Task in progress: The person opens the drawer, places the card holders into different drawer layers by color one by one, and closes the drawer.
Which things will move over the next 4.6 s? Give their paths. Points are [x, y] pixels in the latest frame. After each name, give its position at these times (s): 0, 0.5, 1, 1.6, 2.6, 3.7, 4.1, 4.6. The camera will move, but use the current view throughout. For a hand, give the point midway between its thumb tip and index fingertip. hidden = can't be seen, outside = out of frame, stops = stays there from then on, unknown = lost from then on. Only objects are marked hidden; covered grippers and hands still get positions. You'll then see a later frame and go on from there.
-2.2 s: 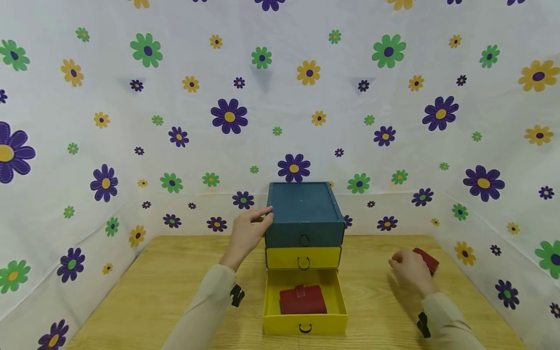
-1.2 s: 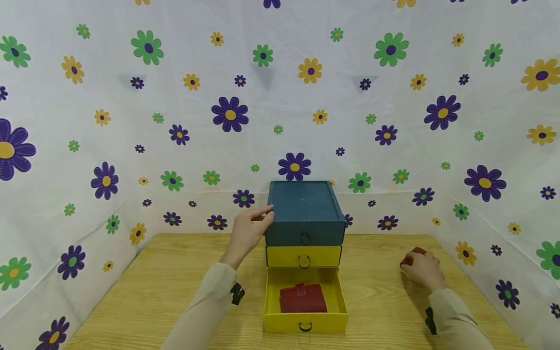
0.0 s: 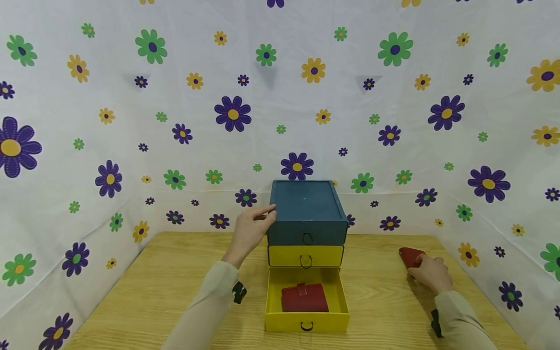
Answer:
red card holder: [412, 258] [411, 259] [409, 259] [409, 260] [391, 257] [377, 257] [372, 262] [367, 267]
right hand: [397, 261] [396, 261] [397, 264] [396, 264] [381, 258] [368, 257] [364, 259] [361, 264]

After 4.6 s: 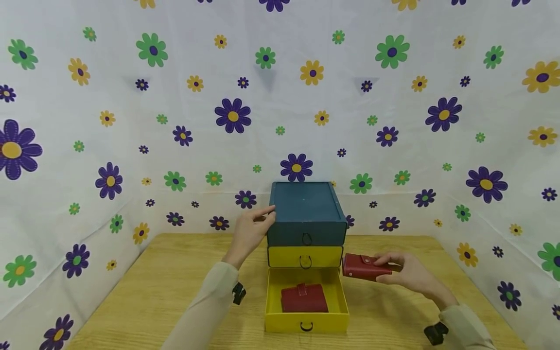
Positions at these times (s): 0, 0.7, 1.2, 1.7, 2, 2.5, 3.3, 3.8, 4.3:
red card holder: [367, 267] [358, 278] [347, 283] [326, 284] [319, 284] [310, 286] [312, 283] stops
right hand: [360, 265] [352, 273] [341, 277] [323, 279] [314, 280] [304, 281] [315, 268] [312, 278] [305, 292]

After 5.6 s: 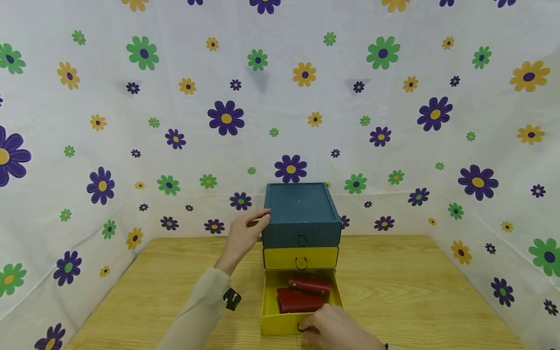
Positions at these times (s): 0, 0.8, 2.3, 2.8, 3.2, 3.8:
yellow drawer with black loop handle: [302, 306] [302, 300] [301, 290] [301, 286] [301, 283] [300, 280]
right hand: [291, 327] [290, 313] [289, 292] [289, 286] stops

